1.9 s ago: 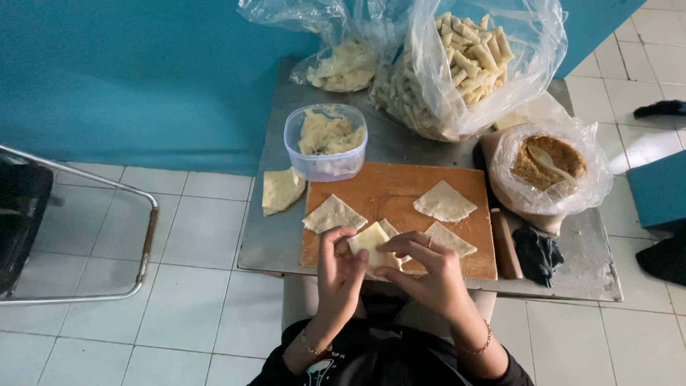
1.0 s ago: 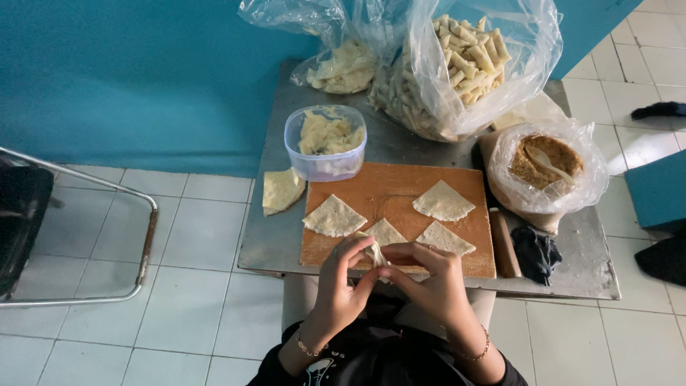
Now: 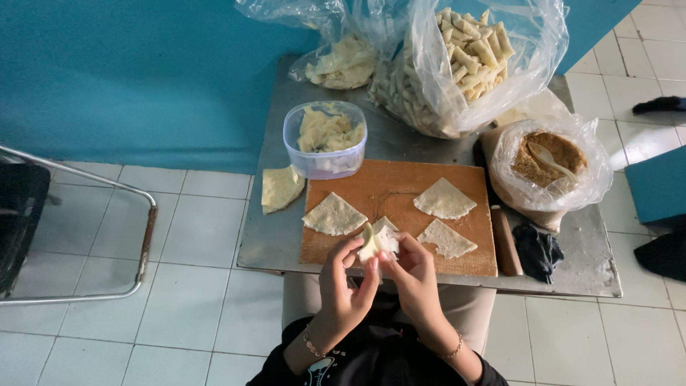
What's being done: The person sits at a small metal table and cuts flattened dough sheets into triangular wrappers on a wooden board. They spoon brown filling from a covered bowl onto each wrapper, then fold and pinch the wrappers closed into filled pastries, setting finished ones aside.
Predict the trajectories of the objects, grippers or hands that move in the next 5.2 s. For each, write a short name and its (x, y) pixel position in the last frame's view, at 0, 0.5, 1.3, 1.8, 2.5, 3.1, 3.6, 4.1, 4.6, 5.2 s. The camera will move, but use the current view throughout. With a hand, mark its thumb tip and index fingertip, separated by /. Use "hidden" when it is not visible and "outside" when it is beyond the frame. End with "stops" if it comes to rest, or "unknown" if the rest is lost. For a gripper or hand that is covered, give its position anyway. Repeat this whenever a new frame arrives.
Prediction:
stack of pale dough wrappers: (369, 244) (324, 262) (268, 192) stops
thin fan-shaped dough wrapper: (387, 242) (448, 220) (386, 185) stops
small pale plastic spoon: (550, 161) (550, 161) (550, 161) (547, 161) (555, 155) (567, 165) (473, 220) (406, 239) (412, 238) (473, 210)
left hand: (374, 265)/(357, 241) (304, 255)/(284, 240) (265, 191)/(257, 177) (355, 253)/(363, 242) (347, 252)/(357, 244) (345, 248)/(352, 242) (346, 247)/(353, 239) (356, 251)/(358, 239) (370, 259)/(374, 238) (372, 259)/(376, 237)
right hand: (383, 256)/(383, 246) (460, 205)/(452, 200) (441, 192)/(439, 180) (570, 165)/(570, 164) (576, 163)/(583, 162) (607, 178)/(608, 174) (510, 227)/(507, 220) (443, 244)/(438, 235) (448, 245)/(443, 238) (503, 220)/(502, 211)

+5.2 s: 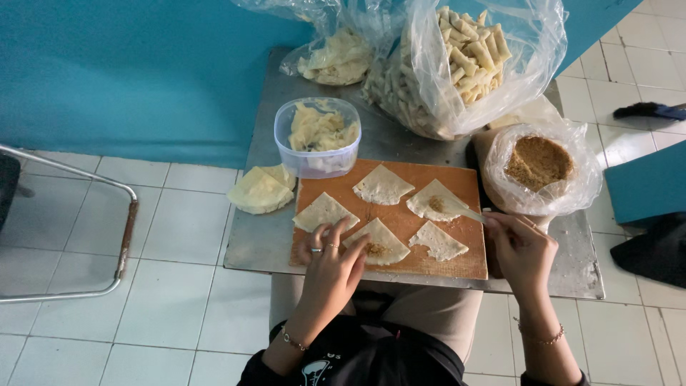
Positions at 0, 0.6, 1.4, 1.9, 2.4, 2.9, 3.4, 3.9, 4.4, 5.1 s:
small pale plastic spoon: (463, 211) (454, 205) (451, 207) (546, 177) (549, 163) (522, 181) (455, 196) (455, 197) (456, 197) (461, 212)
left hand: (362, 258)/(367, 237) (361, 259)/(365, 236) (338, 238)/(343, 218) (320, 223)/(323, 205) (308, 229)/(310, 211) (332, 228)/(335, 209) (409, 201)/(429, 195) (408, 202)/(419, 198) (409, 205)/(418, 201) (412, 207)/(425, 198)
right hand: (491, 221)/(490, 212) (491, 223)/(486, 215) (490, 232)/(483, 222) (582, 206)/(578, 197) (591, 177)/(585, 174) (564, 196)/(564, 186) (489, 206)/(488, 196) (490, 208)/(486, 196) (491, 207)/(489, 198) (495, 224)/(495, 214)

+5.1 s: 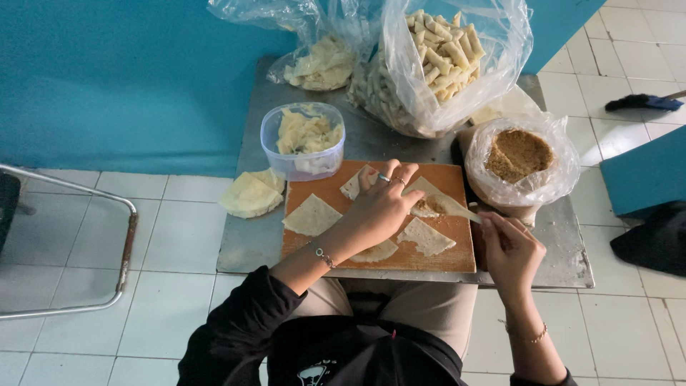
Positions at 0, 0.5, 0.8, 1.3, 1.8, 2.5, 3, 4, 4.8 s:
small pale plastic spoon: (453, 209) (441, 239) (440, 241) (444, 242) (447, 240) (532, 162) (514, 157) stops
left hand: (404, 206)/(416, 197) (402, 207)/(399, 209) (406, 213)/(403, 215) (402, 209)/(399, 210) (360, 185)/(361, 183) (300, 172)/(306, 155) (307, 171)/(313, 155) (309, 169)/(312, 156) (315, 176)/(311, 148)
right hand: (487, 219)/(486, 209) (479, 257)/(477, 251) (479, 256)/(474, 253) (484, 259)/(478, 255) (492, 257)/(481, 253) (564, 182)/(566, 177) (356, 139)/(339, 125) (359, 150)/(352, 129) (445, 205)/(438, 186)

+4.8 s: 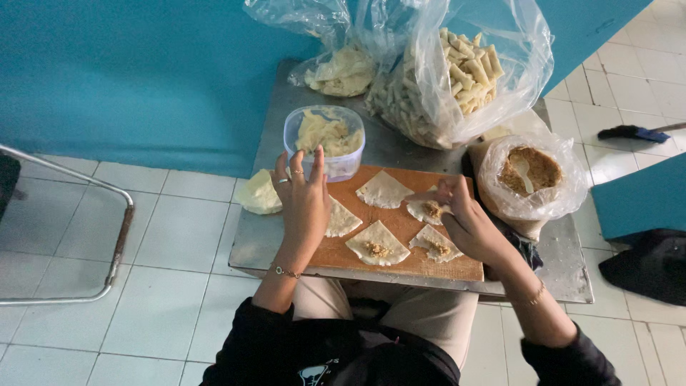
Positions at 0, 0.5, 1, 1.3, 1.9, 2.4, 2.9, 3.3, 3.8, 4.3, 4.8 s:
left hand: (324, 179)/(322, 152) (400, 257)/(415, 241) (405, 255)/(414, 238) (398, 258)/(415, 242) (402, 256)/(415, 241) (406, 251)/(400, 246) (407, 256)/(410, 239) (431, 253)/(429, 240) (412, 257)/(431, 236) (415, 254)/(428, 248) (420, 261)/(423, 253)
right hand: (451, 216)/(445, 196) (458, 257)/(436, 237) (456, 262)/(429, 234) (459, 256)/(434, 232) (456, 250)/(438, 232) (468, 251)/(451, 235) (449, 261)/(459, 254) (440, 258)/(449, 241) (437, 270)/(441, 249) (440, 257)/(443, 248) (439, 256)/(433, 247)

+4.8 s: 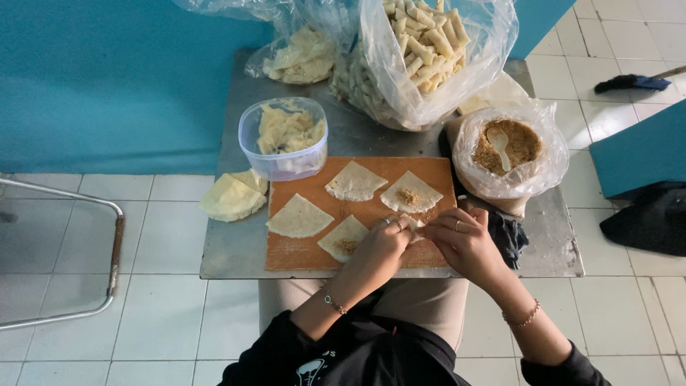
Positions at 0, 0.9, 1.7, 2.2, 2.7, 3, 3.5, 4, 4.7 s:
torn dough wrapper: (414, 227) (410, 224) (408, 223) (408, 223) (406, 221) (403, 218) (402, 216) (404, 212) (439, 32)
left hand: (409, 246)/(412, 238) (410, 245)/(413, 235) (407, 236)/(406, 230) (405, 233)/(403, 227) (398, 234)/(401, 223) (392, 229)/(397, 218) (386, 228)/(392, 220) (401, 220)/(393, 211) (399, 218)/(390, 205)
right hand: (428, 239)/(421, 231) (425, 233)/(418, 226) (422, 237)/(418, 228) (420, 234)/(415, 223) (418, 235)/(411, 222) (418, 231)/(401, 214) (414, 224)/(401, 210) (413, 215)/(406, 207) (455, 26)/(458, 21)

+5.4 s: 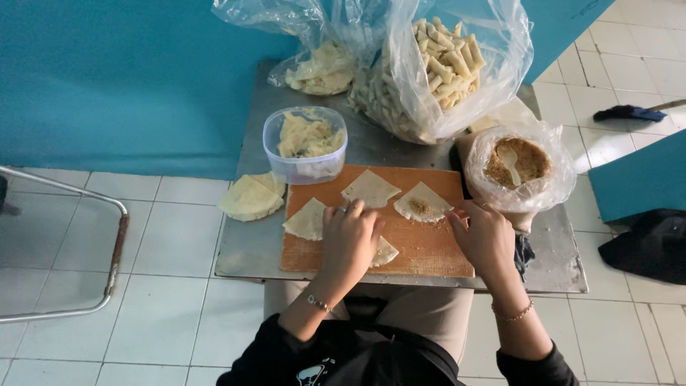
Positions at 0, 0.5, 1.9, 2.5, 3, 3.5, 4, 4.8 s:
fan-shaped dough wrapper: (422, 204) (423, 204) (412, 246) stops
translucent plastic tub of paste: (305, 145) (305, 145) (305, 145) (317, 158) (325, 157) (322, 156) (323, 146) (323, 146)
left hand: (382, 224)/(374, 219) (389, 201)/(391, 205) (324, 185)/(311, 162) (316, 197)/(312, 195) (321, 196)/(317, 188) (320, 188)/(313, 175) (351, 245)/(354, 228) (356, 246)/(359, 234)
right hand: (447, 211)/(453, 202) (444, 208)/(452, 205) (424, 190)/(411, 173) (346, 155)/(327, 146) (305, 185)/(317, 156) (364, 150)/(363, 138) (397, 229)/(396, 190) (403, 248)/(374, 221)

